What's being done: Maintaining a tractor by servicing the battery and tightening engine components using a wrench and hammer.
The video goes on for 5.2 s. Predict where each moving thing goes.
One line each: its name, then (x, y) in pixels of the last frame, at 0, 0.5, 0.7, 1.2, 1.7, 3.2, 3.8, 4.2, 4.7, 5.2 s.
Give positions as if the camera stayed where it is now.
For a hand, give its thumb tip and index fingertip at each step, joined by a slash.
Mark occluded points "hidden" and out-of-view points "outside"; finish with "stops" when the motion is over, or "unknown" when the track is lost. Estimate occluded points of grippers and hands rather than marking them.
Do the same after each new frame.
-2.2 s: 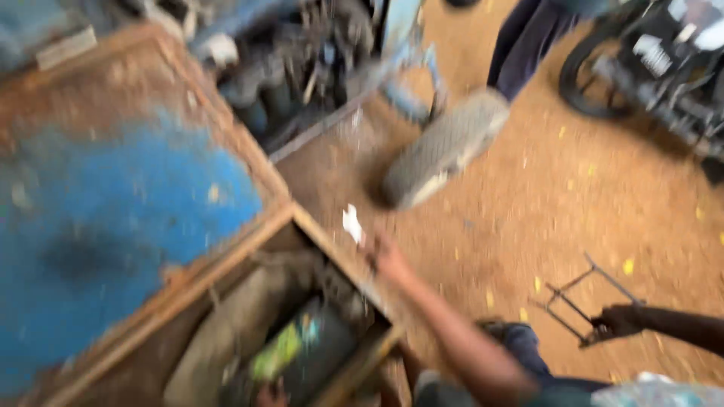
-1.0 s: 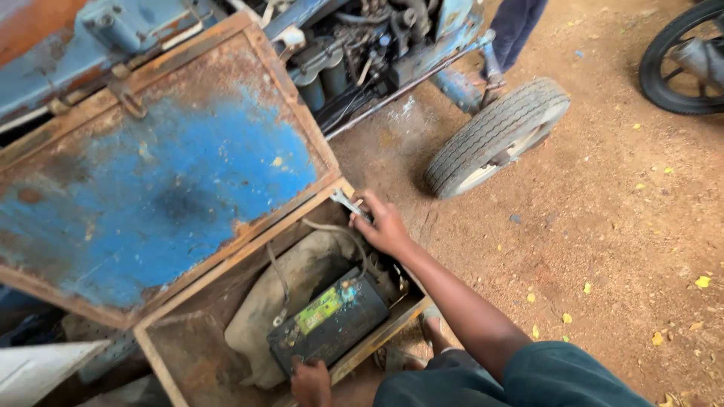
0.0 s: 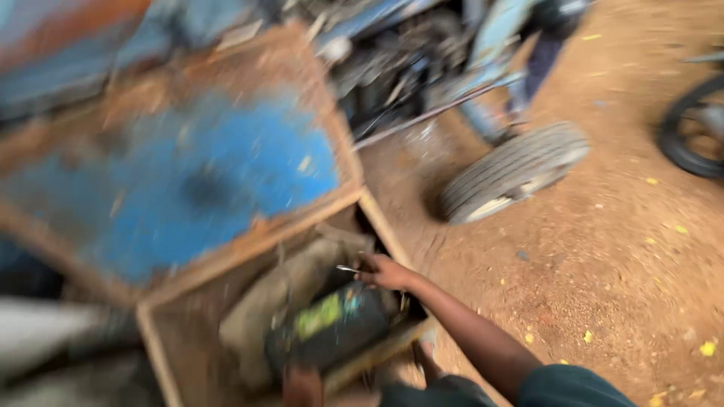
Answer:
silver open-ended wrench: (352, 270) (319, 296) (308, 305) (313, 319) stops
right hand: (355, 274)/(353, 264) (326, 315)/(326, 306) (314, 309)/(312, 300) (329, 334)/(331, 325) (359, 278)/(357, 273) (347, 284)/(344, 265) (350, 287)/(353, 286) (359, 272)/(355, 274) (361, 283)/(354, 283) (332, 311)/(331, 308)

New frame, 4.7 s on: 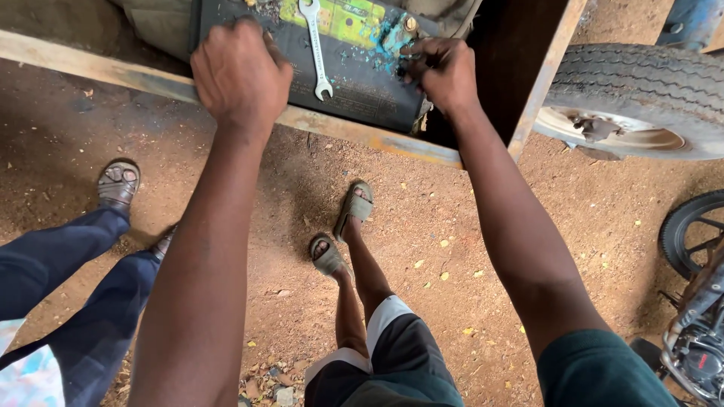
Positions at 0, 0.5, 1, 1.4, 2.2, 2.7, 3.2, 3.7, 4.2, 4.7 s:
silver open-ended wrench: (317, 49) (317, 49) (345, 19) (448, 1) outside outside outside outside outside outside
left hand: (263, 43)/(257, 47) (285, 62)/(266, 53) (268, 45)/(261, 56) (265, 36)/(257, 44) (268, 31)/(259, 35) (262, 16)/(256, 27) (261, 14)/(255, 21) (260, 8)/(254, 19) (263, 19)/(257, 30) (262, 25)/(258, 36)
right hand: (412, 64)/(403, 52) (332, 72)/(334, 67) (342, 53)/(352, 50) (442, 51)/(440, 40) (472, 16)/(469, 28) (445, 30)/(441, 22) (433, 27)/(436, 24) (440, 3)/(441, 5) outside (432, 36)/(432, 18)

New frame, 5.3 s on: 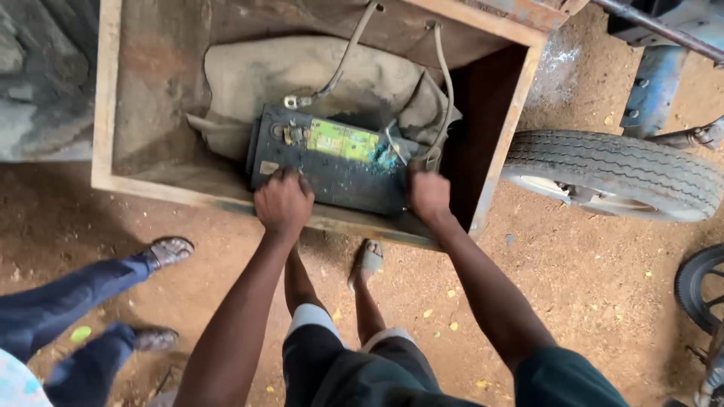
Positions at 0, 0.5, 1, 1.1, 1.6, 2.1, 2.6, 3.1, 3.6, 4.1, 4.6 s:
silver open-ended wrench: (397, 148) (407, 121) (398, 157) (397, 167) (390, 162) (392, 170) (365, 197) (357, 168) (333, 147) (322, 151) (318, 152)
left hand: (297, 178)/(293, 183) (298, 176)/(292, 184) (296, 177)/(290, 181) (297, 177)/(291, 181) (296, 172)/(292, 176) (297, 169)/(292, 178) (296, 170)/(287, 170) (299, 166)/(288, 164) (299, 170)/(292, 168) stops
right hand: (436, 171)/(430, 168) (422, 161)/(426, 161) (427, 173)/(423, 174) (414, 182)/(413, 176) (413, 180)/(415, 175) (403, 182)/(409, 184) (376, 200)/(378, 202) (371, 182)/(373, 192) (350, 159)/(349, 175) (336, 166)/(330, 178) (327, 170)/(322, 178)

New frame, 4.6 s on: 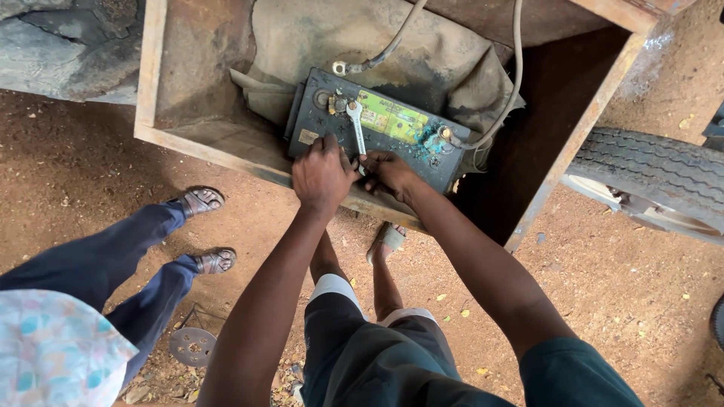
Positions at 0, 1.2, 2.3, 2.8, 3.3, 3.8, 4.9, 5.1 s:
silver open-ended wrench: (359, 135) (357, 136) (380, 144) (379, 152) stops
left hand: (339, 156)/(330, 148) (338, 154)/(331, 150) (340, 154)/(331, 149) (346, 141)/(334, 151) (341, 167)/(328, 164) (339, 159)/(329, 164) (345, 173)/(328, 163) (345, 172)/(330, 163)
right hand: (362, 155)/(356, 163) (359, 158)/(356, 165) (380, 166)/(378, 173) (393, 165)/(399, 162) (458, 136)/(460, 138) (493, 79)/(493, 87) (478, 120)/(496, 113) (489, 120)/(491, 110)

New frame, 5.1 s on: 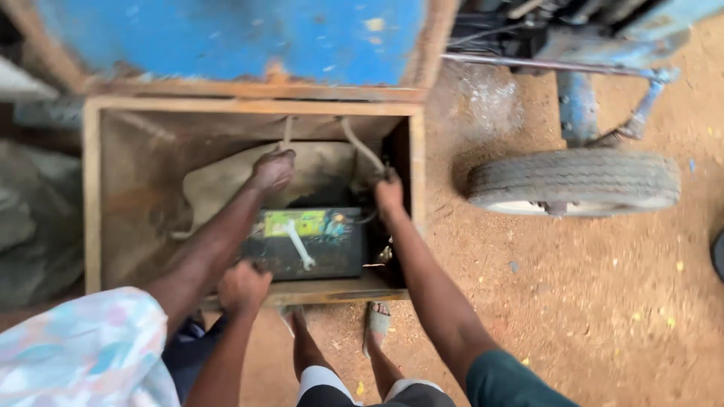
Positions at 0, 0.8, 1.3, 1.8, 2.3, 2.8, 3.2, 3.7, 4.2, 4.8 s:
left hand: (267, 273)/(252, 271) (273, 153)/(282, 144) (290, 114)/(286, 112) (278, 166)/(295, 148) (283, 262)/(272, 267) (279, 262)/(270, 265) (278, 265)/(270, 267) stops
right hand: (375, 177)/(375, 167) (371, 168)/(374, 167) (372, 181)/(373, 185) (370, 210)/(373, 207) (391, 197)/(391, 193) (424, 197)/(419, 215) stops

